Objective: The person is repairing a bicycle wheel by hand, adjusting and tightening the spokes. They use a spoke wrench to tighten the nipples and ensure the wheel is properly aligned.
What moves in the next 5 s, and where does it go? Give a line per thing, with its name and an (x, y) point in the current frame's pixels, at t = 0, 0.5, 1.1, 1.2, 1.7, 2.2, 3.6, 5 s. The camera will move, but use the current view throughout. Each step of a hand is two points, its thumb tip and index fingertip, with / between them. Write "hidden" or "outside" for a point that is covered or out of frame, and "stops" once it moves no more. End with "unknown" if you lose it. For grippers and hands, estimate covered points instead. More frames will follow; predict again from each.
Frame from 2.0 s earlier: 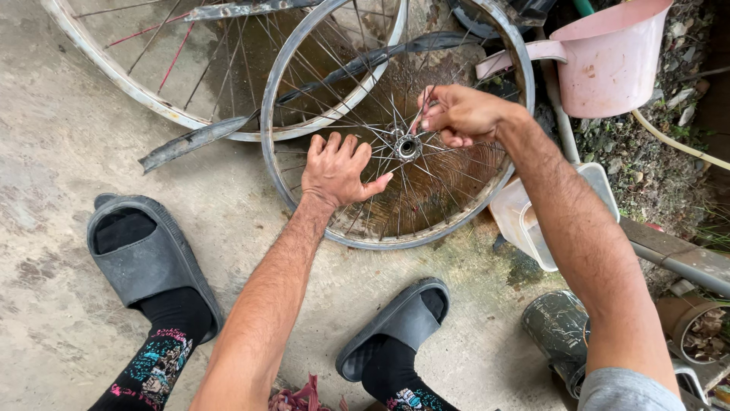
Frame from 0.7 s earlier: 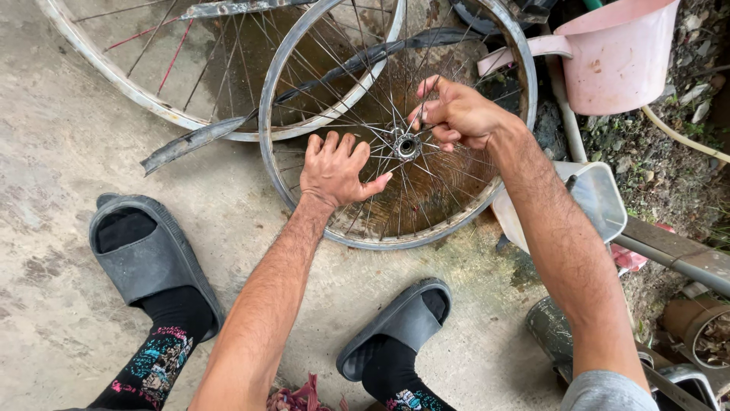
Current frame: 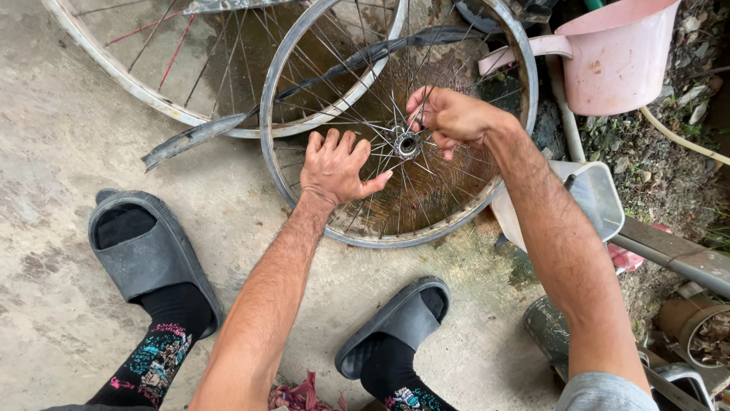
black brush with red collar: (568, 184) (568, 184) (568, 184) (568, 184) (568, 184) (568, 184) (568, 184) (508, 181)
small dark scouring pad: hidden (463, 82) (417, 123) (415, 126) hidden hidden hidden hidden
left hand: (388, 174)/(359, 150) (386, 175)/(358, 150) (387, 174)/(358, 150) (387, 173)/(357, 150) (388, 173)/(358, 149) (387, 172)/(358, 149) (383, 168)/(351, 141) (396, 165)/(381, 120)
right hand: (424, 120)/(413, 112) (470, 74)/(465, 62) (422, 117)/(418, 117) (421, 120)/(415, 122) (422, 110)/(414, 115) (424, 112)/(421, 119) (528, 135)/(528, 121) (470, 149)/(463, 143)

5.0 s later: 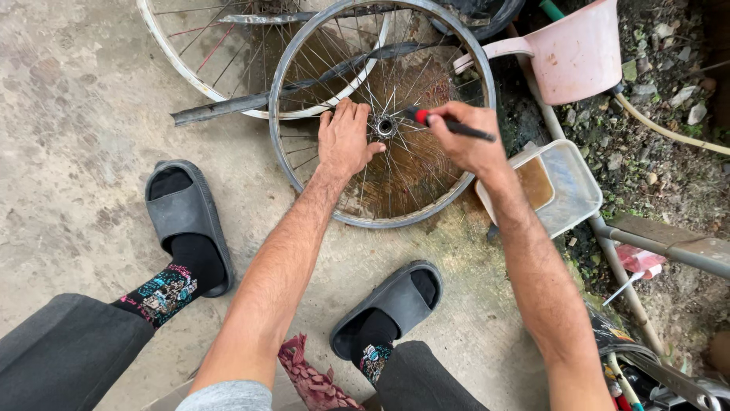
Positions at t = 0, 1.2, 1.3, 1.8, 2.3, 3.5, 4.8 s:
grey-rimmed spoked bicycle wheel: (383, 113) (392, 108) (393, 109) (383, 104) (395, 105) (385, 178) (352, 237)
black brush with red collar: (449, 124) (619, 163) (602, 180) (573, 164) stops
small dark scouring pad: hidden hidden hidden hidden (521, 192) (427, 147) hidden
long black rubber rim strip: (314, 82) (314, 82) (314, 82) (314, 82) (342, 54) (336, 126) (350, 224)
left hand: (382, 151)/(365, 110) (421, 209)/(418, 182) (424, 210)/(421, 183) (421, 210)/(423, 199) (439, 214)/(437, 203) (248, 117)/(285, 144) (289, 262)/(281, 251)
right hand: (433, 120)/(429, 118) (591, 159)/(593, 166) (580, 172)/(585, 179) (497, 193)/(508, 177) (523, 201)/(530, 195) (428, 152)/(430, 136) (346, 209)/(353, 199)

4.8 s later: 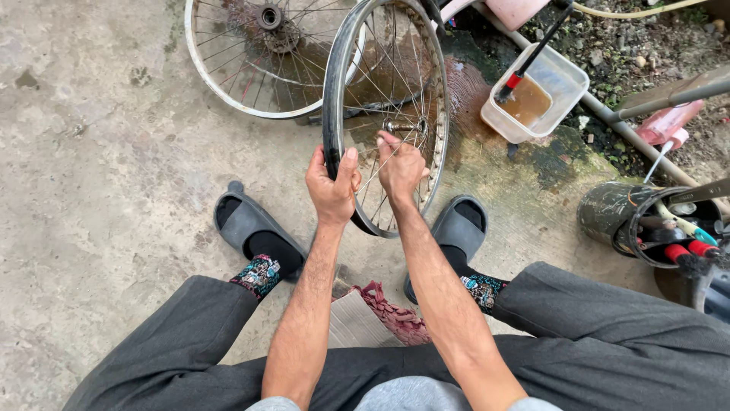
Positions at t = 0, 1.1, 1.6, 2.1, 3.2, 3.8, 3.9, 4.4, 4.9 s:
grey-rimmed spoked bicycle wheel: (386, 118) (400, 116) (395, 115) (395, 113) (393, 110) (399, 109) (398, 109) (383, 119) (393, 108)
small dark scouring pad: hidden hidden hidden hidden hidden hidden hidden (390, 141) (414, 129)
left hand: (351, 151)/(344, 155) (364, 159)/(359, 161) (366, 158)/(358, 161) (372, 160)/(364, 163) (378, 171)/(369, 168) (378, 172)/(369, 167) (377, 172)/(368, 170) (348, 131)/(339, 133) (354, 142)/(350, 133)
right hand: (380, 141)/(382, 135) (396, 145)/(395, 136) (394, 145)/(393, 136) (394, 142)/(394, 136) (393, 138)/(394, 130) (398, 132)/(400, 127) (399, 133)/(400, 129) (390, 142)/(390, 139) (415, 134)/(417, 129)

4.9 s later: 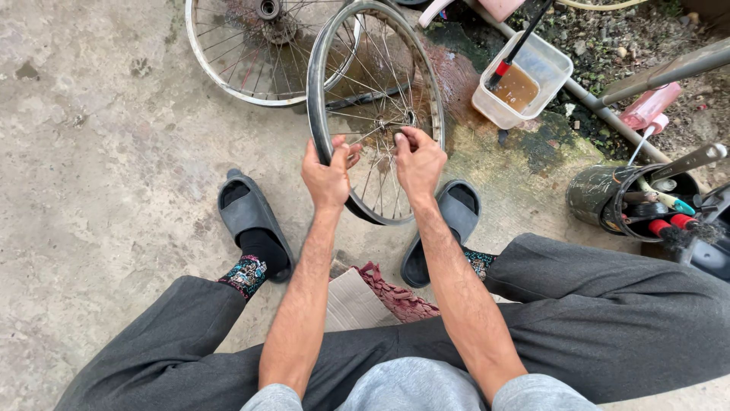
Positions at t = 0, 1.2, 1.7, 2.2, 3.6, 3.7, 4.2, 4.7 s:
grey-rimmed spoked bicycle wheel: (378, 112) (414, 102) (413, 100) (416, 99) (405, 105) (410, 108) (377, 128) (379, 115)
small dark scouring pad: (399, 132) hidden hidden hidden hidden hidden (386, 152) hidden
left hand: (341, 146)/(337, 138) (399, 163)/(390, 155) (396, 166)/(389, 154) (393, 167)/(383, 149) (392, 177)/(382, 148) (398, 172)/(378, 152) (339, 135)/(334, 128) (358, 163)/(345, 141)
right hand: (400, 137)/(402, 132) (407, 128)/(407, 122) (406, 126)/(411, 121) (405, 127)/(408, 121) (402, 130)/(403, 125) (405, 131)/(406, 125) (386, 153)/(386, 145) (390, 141)/(388, 135)

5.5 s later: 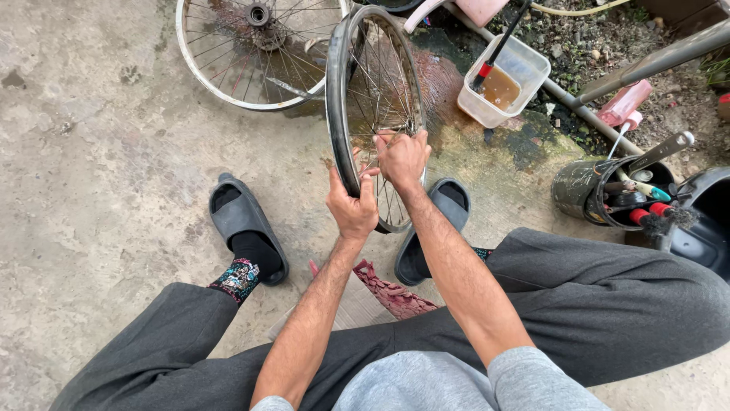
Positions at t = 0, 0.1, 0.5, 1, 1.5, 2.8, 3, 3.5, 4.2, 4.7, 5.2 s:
grey-rimmed spoked bicycle wheel: (378, 119) (377, 117) (395, 111) (394, 107) (396, 106) (406, 112) (402, 112) (400, 105) (393, 29) (402, 24) (399, 37)
small dark scouring pad: hidden hidden hidden hidden hidden hidden (398, 132) hidden hidden hidden (446, 45)
left hand: (365, 174)/(355, 161) (367, 173)/(356, 158) (378, 176)/(369, 160) (379, 171)/(366, 146) (381, 177)/(369, 151) (385, 186)/(376, 163) (384, 185)/(374, 162) (371, 161)/(365, 142) outside outside outside
right hand: (375, 138)/(379, 134) (375, 137)/(379, 127) (386, 128)/(392, 134) (389, 128)/(398, 131) (389, 128)/(396, 131) (394, 137)/(399, 137) (391, 136)/(398, 132) (388, 128)/(390, 124) (496, 91)/(491, 88) (482, 118)/(478, 116) (447, 49)/(440, 50)

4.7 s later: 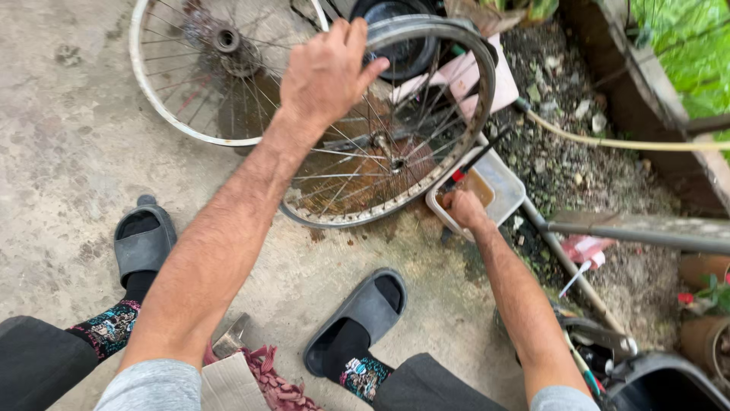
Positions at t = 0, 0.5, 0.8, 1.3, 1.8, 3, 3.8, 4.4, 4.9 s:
grey-rimmed spoked bicycle wheel: (386, 123) (378, 134) (369, 137) (346, 139) (335, 165) (315, 194) stops
left hand: (385, 67)/(354, 24) (379, 80)/(360, 45) (371, 87)/(356, 55) (369, 87)/(357, 61) (340, 165)/(312, 157) (345, 218)/(319, 188) (322, 231)/(326, 198) (318, 227)/(326, 194) (317, 229)/(319, 195)
right hand: (452, 212)/(449, 207) (428, 157)/(422, 154) (396, 143)/(396, 144) (373, 138)/(375, 145) (367, 152)/(362, 150) (342, 198)/(337, 195) (364, 203)/(336, 206) (363, 207)/(341, 208) (344, 210)/(353, 216)

